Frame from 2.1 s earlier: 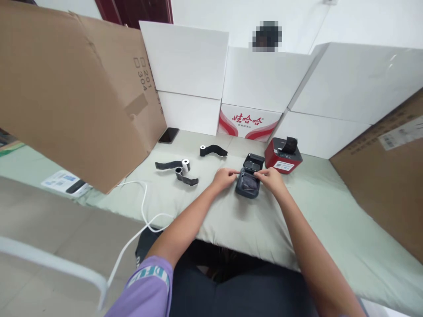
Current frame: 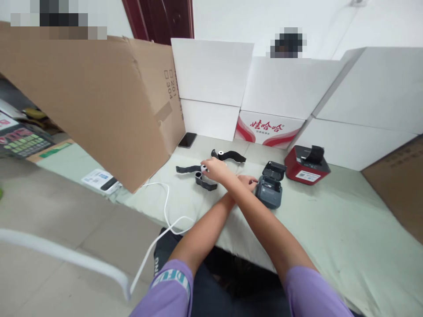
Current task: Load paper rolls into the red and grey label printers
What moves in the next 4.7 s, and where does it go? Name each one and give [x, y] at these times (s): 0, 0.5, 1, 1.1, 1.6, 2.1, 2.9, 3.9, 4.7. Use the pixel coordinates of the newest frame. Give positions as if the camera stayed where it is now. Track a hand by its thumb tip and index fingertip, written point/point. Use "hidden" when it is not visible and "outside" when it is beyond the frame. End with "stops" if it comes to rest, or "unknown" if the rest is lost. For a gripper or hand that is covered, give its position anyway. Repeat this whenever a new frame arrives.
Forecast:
grey label printer: [270, 188] [266, 192] [266, 192] [266, 192] [267, 192] [267, 191] [268, 192] [272, 188] [333, 206]
white paper roll with black tail: [205, 168] [260, 175] [288, 180] [286, 179] [274, 179] [270, 185] hidden hidden hidden
left hand: [256, 183]/[259, 182] [256, 184]/[257, 185] [255, 184]/[258, 184] [254, 184]/[257, 184] [255, 185]/[258, 184] [255, 185]/[258, 184] [262, 182]/[261, 174] [259, 180]/[260, 177] [256, 176]/[258, 173]
right hand: [205, 171]/[202, 165] [257, 174]/[268, 154] [292, 176]/[284, 169] [289, 175]/[285, 169] [278, 181]/[274, 175] [279, 179]/[280, 174] [275, 184]/[274, 175] [264, 195]/[285, 189] [350, 182]/[356, 180]

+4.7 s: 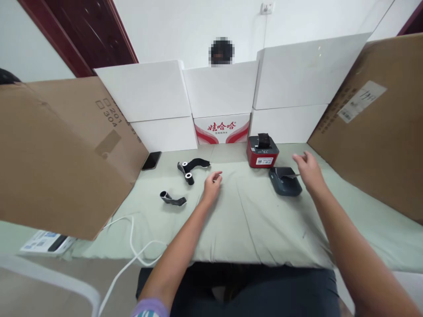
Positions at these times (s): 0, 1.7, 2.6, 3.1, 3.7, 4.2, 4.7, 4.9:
red label printer: [262, 151] [235, 183] stops
black paper roll with white end: hidden hidden [235, 170] [235, 170] [233, 173] [174, 168] [173, 188] [175, 187]
left hand: [219, 176]/[221, 172] [223, 180]/[221, 159] [223, 183]/[223, 163] [222, 174]/[227, 172] [235, 177]/[235, 178] [181, 170]/[175, 162] [175, 187]/[169, 182] [163, 195]/[165, 188]

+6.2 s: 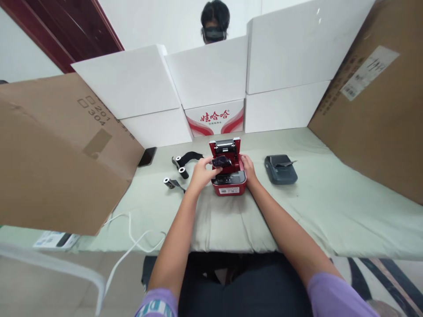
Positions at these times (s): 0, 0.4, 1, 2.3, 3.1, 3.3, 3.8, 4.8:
left hand: [221, 169]/[219, 166] [227, 168]/[224, 168] [224, 173]/[227, 173] [217, 172]/[216, 156] [216, 172]/[214, 157] [216, 172]/[217, 160] [215, 170]/[217, 163] [216, 170]/[216, 156]
right hand: [241, 155]/[238, 156] [241, 155]/[239, 149] [242, 156]/[237, 156] [238, 164]/[236, 149] [239, 167]/[238, 146] [239, 166]/[238, 146] [238, 165]/[237, 147] [238, 166]/[233, 154]

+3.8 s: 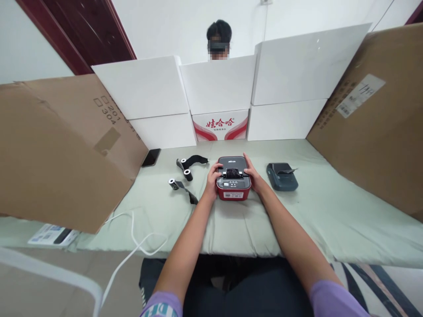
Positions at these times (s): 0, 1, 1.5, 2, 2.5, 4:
left hand: [220, 174]/[222, 167] [221, 173]/[221, 160] [222, 174]/[221, 159] [223, 173]/[220, 157] [223, 173]/[219, 157] [225, 172]/[224, 166]

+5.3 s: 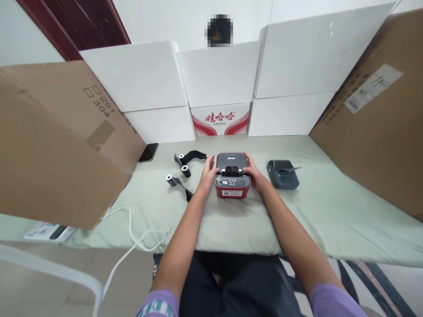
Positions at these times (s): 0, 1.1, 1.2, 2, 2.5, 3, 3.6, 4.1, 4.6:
left hand: [219, 168]/[218, 156] [222, 170]/[228, 169] [226, 171]/[228, 171] [230, 174]/[228, 176] [233, 172]/[228, 178] [227, 177]/[231, 176] [230, 172]/[231, 179] [229, 173]/[228, 172] [229, 172]/[230, 170]
right hand: [242, 169]/[241, 153] [243, 168]/[239, 155] [243, 167]/[239, 155] [244, 162]/[238, 155] [244, 161]/[240, 152] [244, 159]/[241, 153] [243, 160]/[241, 154] [247, 159]/[242, 156] [247, 160]/[242, 157]

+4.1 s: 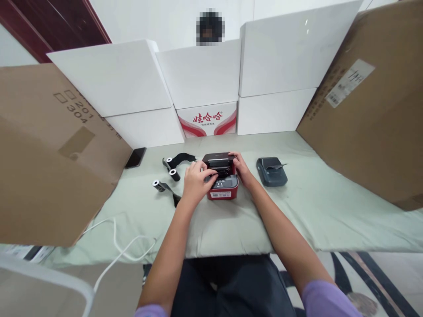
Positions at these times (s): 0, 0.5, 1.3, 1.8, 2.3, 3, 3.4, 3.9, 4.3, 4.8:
grey label printer: [272, 172] [272, 172] [272, 172] [272, 172] [272, 172] [272, 172] [272, 172] [243, 170] [223, 175] [222, 175]
red label printer: [222, 177] [221, 177] [220, 176] [221, 176] [223, 173] [255, 138] [254, 142] stops
left hand: [216, 174]/[216, 173] [216, 173]/[217, 171] [208, 174]/[208, 162] [207, 176]/[205, 162] [221, 194]/[206, 160] [256, 151]/[241, 127] [259, 162]/[238, 145] [239, 190]/[234, 157] [221, 192]/[213, 163] [221, 191]/[213, 163]
right hand: [233, 159]/[229, 156] [233, 159]/[229, 157] [230, 169]/[225, 157] [230, 173]/[229, 157] [226, 191]/[226, 157] [260, 145]/[258, 126] [274, 142]/[271, 144] [256, 155]/[245, 157] [230, 162]/[223, 165] [229, 163]/[224, 163]

